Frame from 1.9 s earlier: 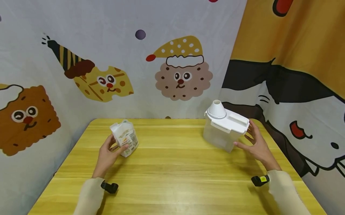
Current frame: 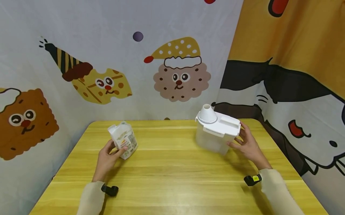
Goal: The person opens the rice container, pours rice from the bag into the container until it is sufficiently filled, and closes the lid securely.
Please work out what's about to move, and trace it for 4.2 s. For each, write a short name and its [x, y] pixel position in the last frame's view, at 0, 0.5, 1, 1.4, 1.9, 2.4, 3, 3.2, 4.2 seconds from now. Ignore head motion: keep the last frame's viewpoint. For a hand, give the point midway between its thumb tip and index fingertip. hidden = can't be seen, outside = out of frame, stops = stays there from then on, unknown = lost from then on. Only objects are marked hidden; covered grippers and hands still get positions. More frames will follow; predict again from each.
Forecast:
translucent rice container with white lid: [216, 131] [212, 133] [207, 136] [202, 138] [195, 139] [190, 139] [186, 141] stops
right hand: [234, 131] [229, 133] [225, 135] [220, 136] [213, 137] [207, 137] [203, 137] stops

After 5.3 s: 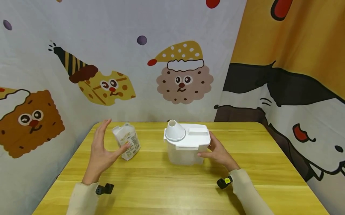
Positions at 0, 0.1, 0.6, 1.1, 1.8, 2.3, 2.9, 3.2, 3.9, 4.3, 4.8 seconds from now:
left hand: [120, 133] [122, 133] [146, 136] [170, 142] [193, 151] [197, 153] [193, 149] [192, 145] [195, 145] stops

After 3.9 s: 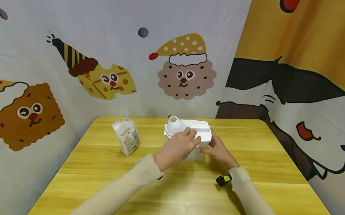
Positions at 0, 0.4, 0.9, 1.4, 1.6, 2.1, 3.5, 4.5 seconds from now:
left hand: [196, 142] [199, 144] [197, 142] [198, 143] [197, 143] [195, 147] [184, 132] [175, 126]

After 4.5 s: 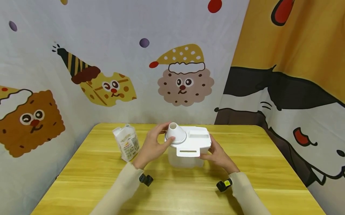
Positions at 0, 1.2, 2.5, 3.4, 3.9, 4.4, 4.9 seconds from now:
left hand: [174, 131] [178, 132] [183, 139] [183, 140] [187, 140] [187, 141] [189, 149]

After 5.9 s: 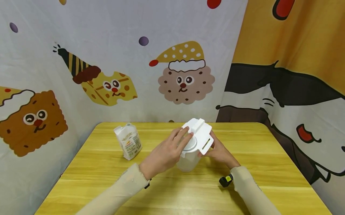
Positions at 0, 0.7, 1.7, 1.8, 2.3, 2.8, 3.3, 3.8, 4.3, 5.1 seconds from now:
right hand: [202, 140] [202, 140] [202, 141] [202, 141] [205, 143] [203, 145] [202, 143] [202, 143] [200, 149] [197, 152]

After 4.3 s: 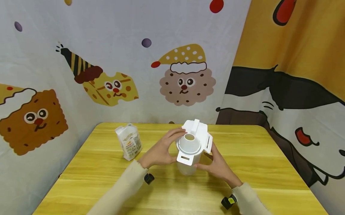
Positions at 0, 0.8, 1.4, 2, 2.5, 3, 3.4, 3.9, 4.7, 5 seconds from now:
left hand: [186, 147] [187, 149] [189, 149] [190, 149] [193, 150] [196, 150] [191, 151] [188, 150] [185, 146] [184, 146]

